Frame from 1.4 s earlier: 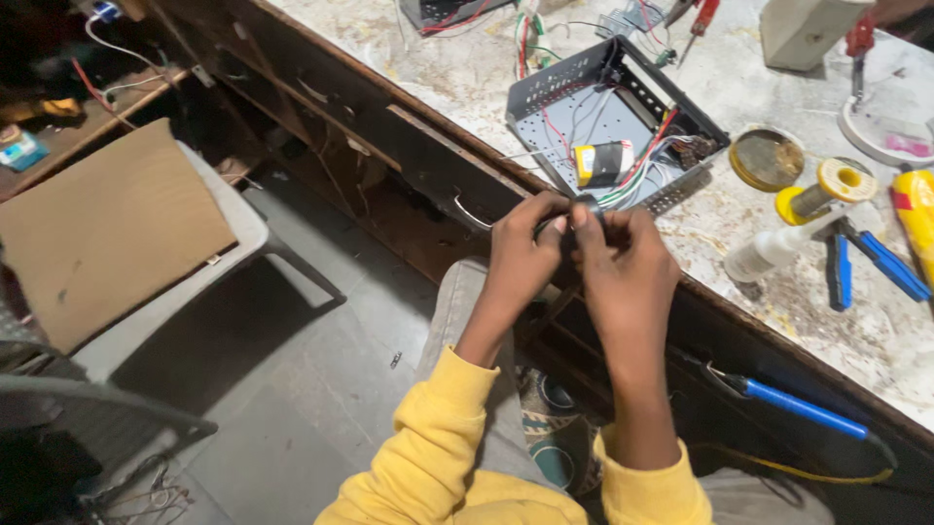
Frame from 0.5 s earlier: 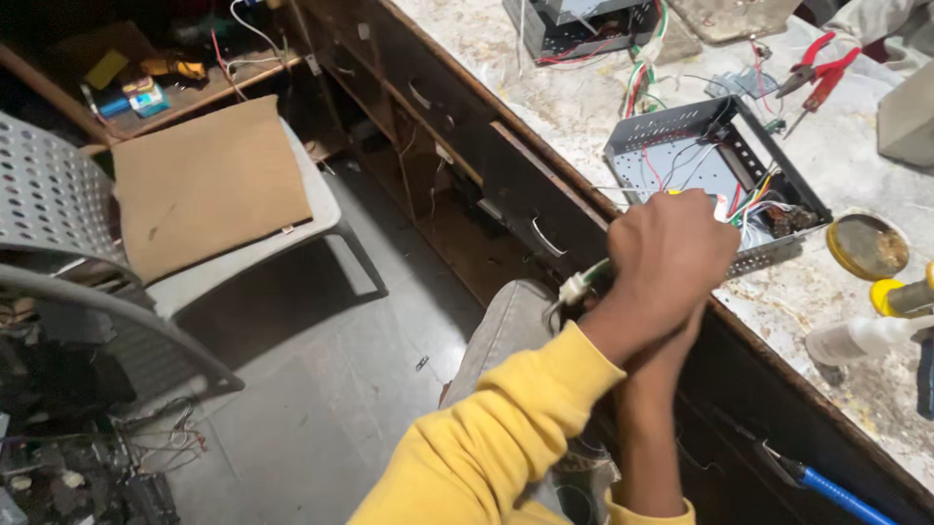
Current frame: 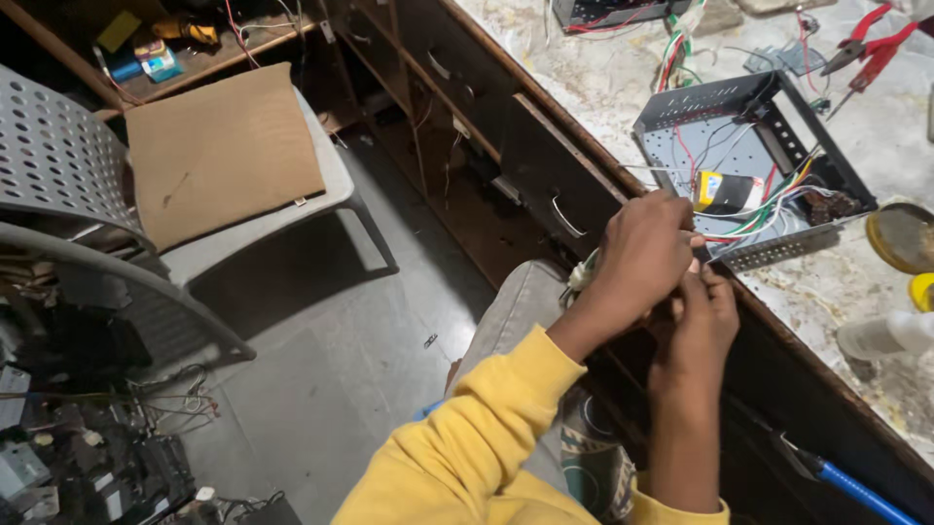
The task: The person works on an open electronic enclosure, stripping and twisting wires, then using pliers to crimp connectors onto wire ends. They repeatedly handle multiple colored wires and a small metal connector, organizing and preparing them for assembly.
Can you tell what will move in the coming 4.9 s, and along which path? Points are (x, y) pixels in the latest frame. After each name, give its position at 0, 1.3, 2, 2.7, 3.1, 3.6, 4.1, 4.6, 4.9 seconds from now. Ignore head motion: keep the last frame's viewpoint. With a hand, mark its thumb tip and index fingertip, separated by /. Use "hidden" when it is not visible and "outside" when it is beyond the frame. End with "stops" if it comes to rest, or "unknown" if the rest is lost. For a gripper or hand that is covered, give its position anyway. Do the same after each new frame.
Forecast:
black electrical tape roll: (696, 262) (746, 187) (722, 231) (703, 268) (698, 276) (718, 264) (718, 271) (748, 177) (756, 193)
multicolored wire bundle with white connector: (703, 238) (631, 248) (644, 249) (725, 237) (713, 236) (716, 229) (720, 227) (750, 216) (768, 211)
left hand: (695, 233)/(686, 227) (737, 229)/(740, 207) (753, 204)/(743, 214) (721, 230)/(703, 229) (700, 231)/(701, 229) (710, 256)/(710, 224) (688, 226)/(712, 213) (746, 203)/(711, 208) (797, 174)/(768, 183)
right hand: (690, 266)/(686, 264) (775, 276)/(756, 256) (697, 252)/(695, 233) (728, 263)/(703, 276) (746, 276)/(716, 279) (839, 294)/(842, 263) (713, 279)/(769, 264) (795, 225)/(821, 203) (717, 236)/(782, 214)

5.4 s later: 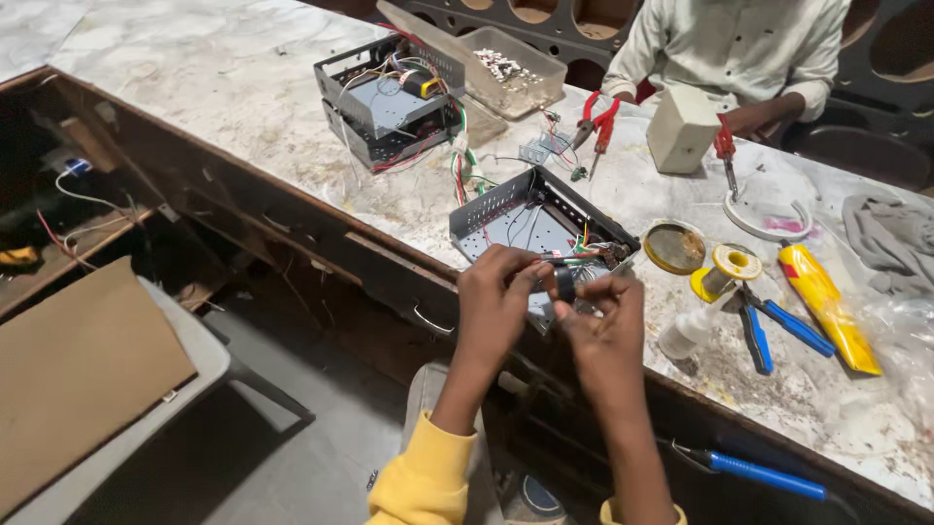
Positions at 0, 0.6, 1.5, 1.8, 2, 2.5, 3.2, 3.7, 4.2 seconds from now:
black electrical tape roll: (563, 283) (544, 238) (567, 267) (568, 284) (577, 285) (579, 295) (656, 489) hidden hidden
multicolored wire bundle with white connector: (547, 262) (536, 264) (545, 298) (540, 289) (553, 285) (530, 333) (544, 299) (527, 328) (533, 316)
left hand: (537, 268)/(534, 262) (533, 269)/(528, 256) (559, 269)/(550, 249) (562, 249)/(556, 249) (562, 243)/(555, 238) (596, 197)/(569, 216) (593, 249)/(561, 246) (531, 331)/(520, 326) (514, 327)/(528, 309)
right hand: (557, 303)/(590, 279) (558, 231)/(574, 205) (587, 267)/(563, 273) (588, 257)/(568, 279) (584, 252)/(567, 273) (592, 249)/(570, 272) (677, 445)/(628, 460) (818, 357)/(783, 376) (784, 335)/(792, 334)

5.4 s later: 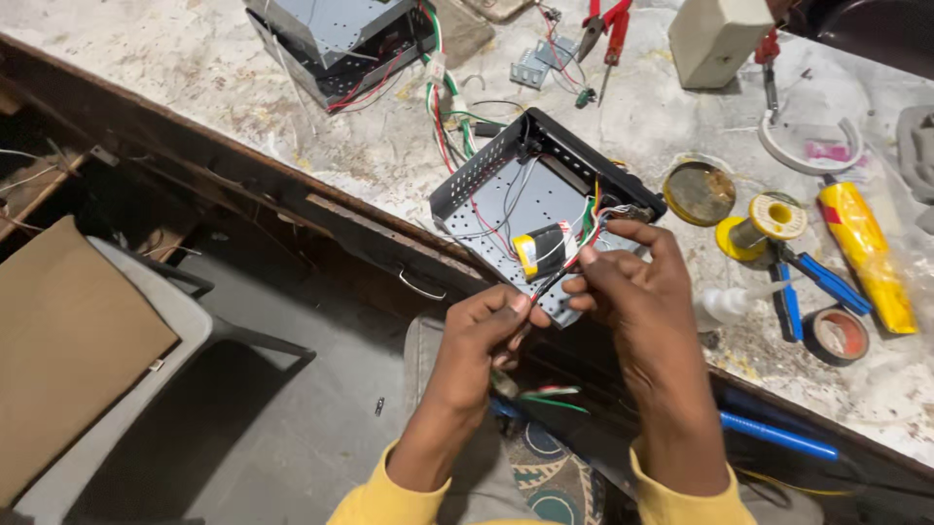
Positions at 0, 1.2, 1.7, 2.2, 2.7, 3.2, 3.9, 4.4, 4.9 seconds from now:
multicolored wire bundle with white connector: (540, 296) (533, 322) (527, 319) (518, 322) (525, 311) (520, 319) (522, 317) (518, 327) (542, 315)
left hand: (520, 298)/(539, 323) (532, 310)/(526, 345) (520, 330)/(523, 311) (517, 328)/(514, 322) (518, 327)/(514, 313) (494, 362)/(509, 360) (498, 360)/(489, 349) (484, 359)/(503, 358) (541, 318)/(538, 315)
right hand: (587, 254)/(610, 228) (543, 271)/(552, 245) (536, 281)/(535, 267) (524, 297)/(516, 286) (535, 291)/(526, 279) (551, 308)/(527, 278) (549, 295)/(548, 282) (547, 302)/(541, 282) (549, 312)/(542, 272)

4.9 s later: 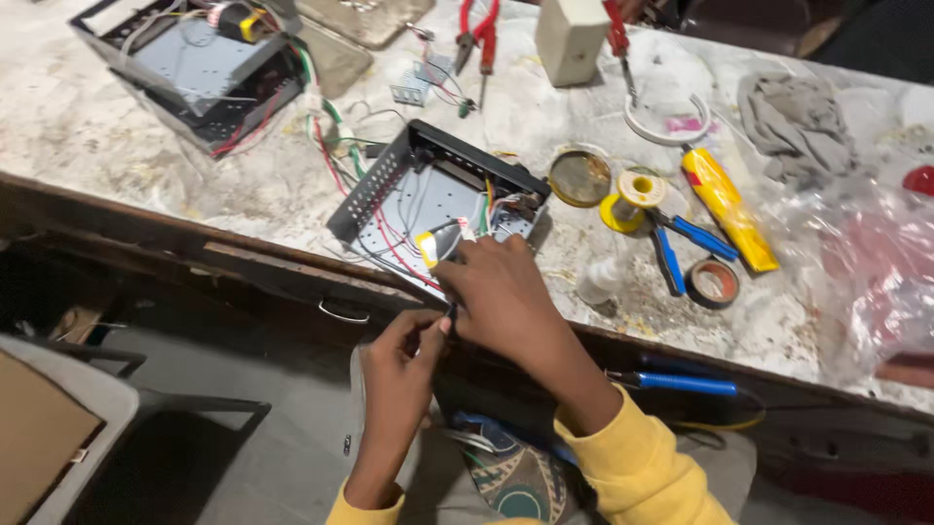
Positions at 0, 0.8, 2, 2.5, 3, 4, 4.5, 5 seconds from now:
multicolored wire bundle with white connector: (447, 315) (451, 298) (454, 291) (456, 287) (448, 293) (443, 323) stops
white zip tie: hidden hidden hidden hidden hidden (499, 316) (537, 325) hidden
left hand: (447, 318)/(445, 316) (445, 308)/(432, 328) (452, 301)/(442, 321) (452, 297)/(447, 311) (442, 299)/(425, 294) (437, 326)/(439, 335) stops
right hand: (453, 311)/(439, 274) (751, 129)/(743, 113) (738, 156)/(753, 154) (758, 149)/(783, 133) (794, 223)/(799, 207) (504, 329)/(503, 309) (512, 337)/(510, 318) (501, 334)/(506, 315)

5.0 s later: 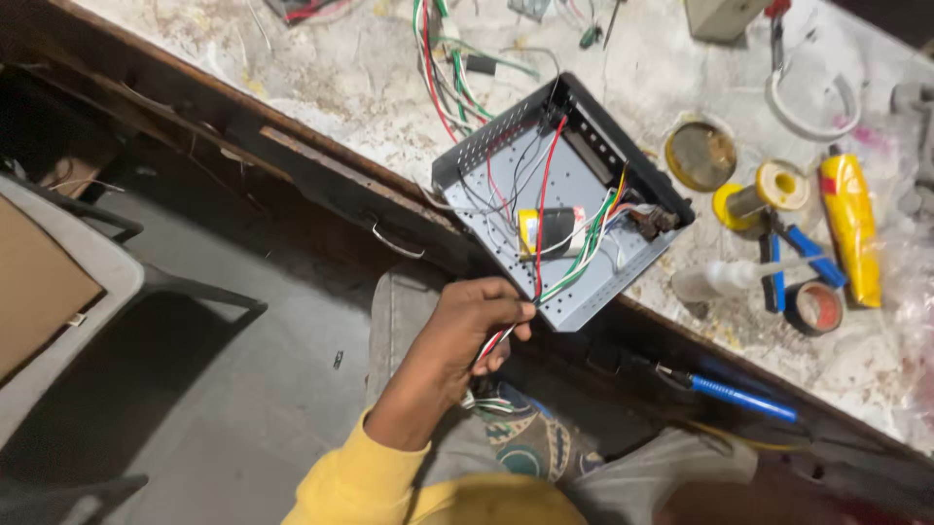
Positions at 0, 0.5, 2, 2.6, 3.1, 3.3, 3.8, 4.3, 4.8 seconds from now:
open perforated metal enclosure: (562, 201) (551, 199) (551, 202) (550, 200) (563, 209) (558, 213) (555, 211) (541, 208) (565, 190)
multicolored wire bundle with white connector: (534, 303) (525, 302) (533, 307) (531, 306) (536, 313) (530, 319) (525, 317) (524, 309) (515, 284)
white zip tie: hidden hidden (594, 303) (570, 306) (560, 310) hidden hidden hidden hidden
left hand: (525, 307)/(520, 318) (517, 306)/(515, 316) (521, 311)/(517, 319) (523, 312)/(529, 305) (527, 321)/(533, 318) (522, 324)/(529, 318) (506, 317)/(515, 311) (525, 320)/(529, 294) (507, 283)/(510, 273)
right hand: (647, 365)/(655, 342) (660, 373)/(669, 356) (598, 307)/(586, 294) (575, 315)/(573, 298) (568, 330)/(564, 314) (555, 341)/(555, 325) (541, 341)/(533, 317) (541, 328)/(540, 306) (534, 306)/(538, 289)

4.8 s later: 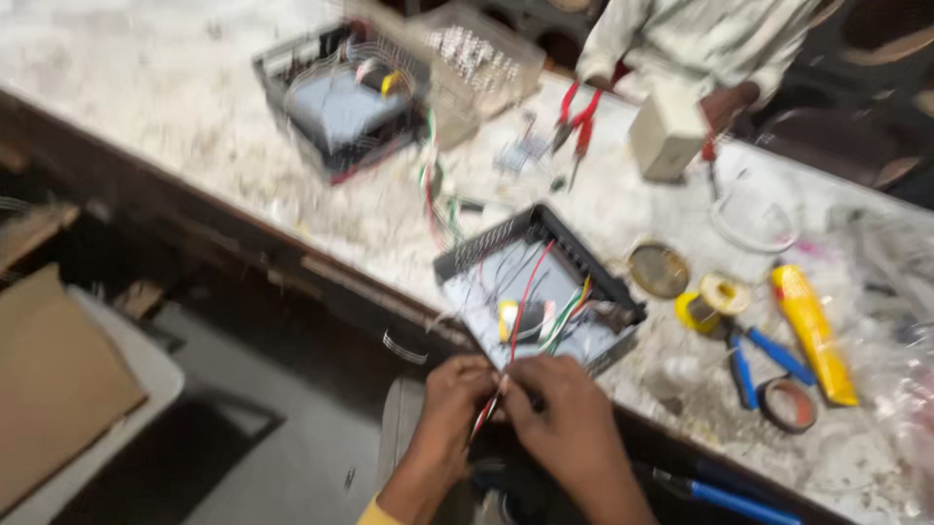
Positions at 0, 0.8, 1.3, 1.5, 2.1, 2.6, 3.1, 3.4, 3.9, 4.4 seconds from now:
multicolored wire bundle with white connector: (502, 379) (511, 391) (510, 390) (510, 388) (503, 381) (509, 378) (522, 379) (519, 378) (520, 380) (524, 373)
left hand: (495, 378)/(498, 370) (495, 379)/(501, 373) (505, 390)/(519, 385) (501, 391)/(517, 386) (491, 379)/(495, 359) (495, 378)/(493, 359) (508, 386)/(517, 370) (512, 382)/(517, 369) (509, 377)/(509, 377) (514, 368)/(508, 365)
right hand: (511, 392)/(515, 378) (534, 419)/(530, 389) (537, 406)/(534, 388) (534, 401)/(533, 386) (532, 404)/(535, 387) (530, 407)/(540, 393) (529, 410)/(536, 391) (531, 411)/(539, 391) (533, 410)/(540, 393) (536, 397)/(537, 382)

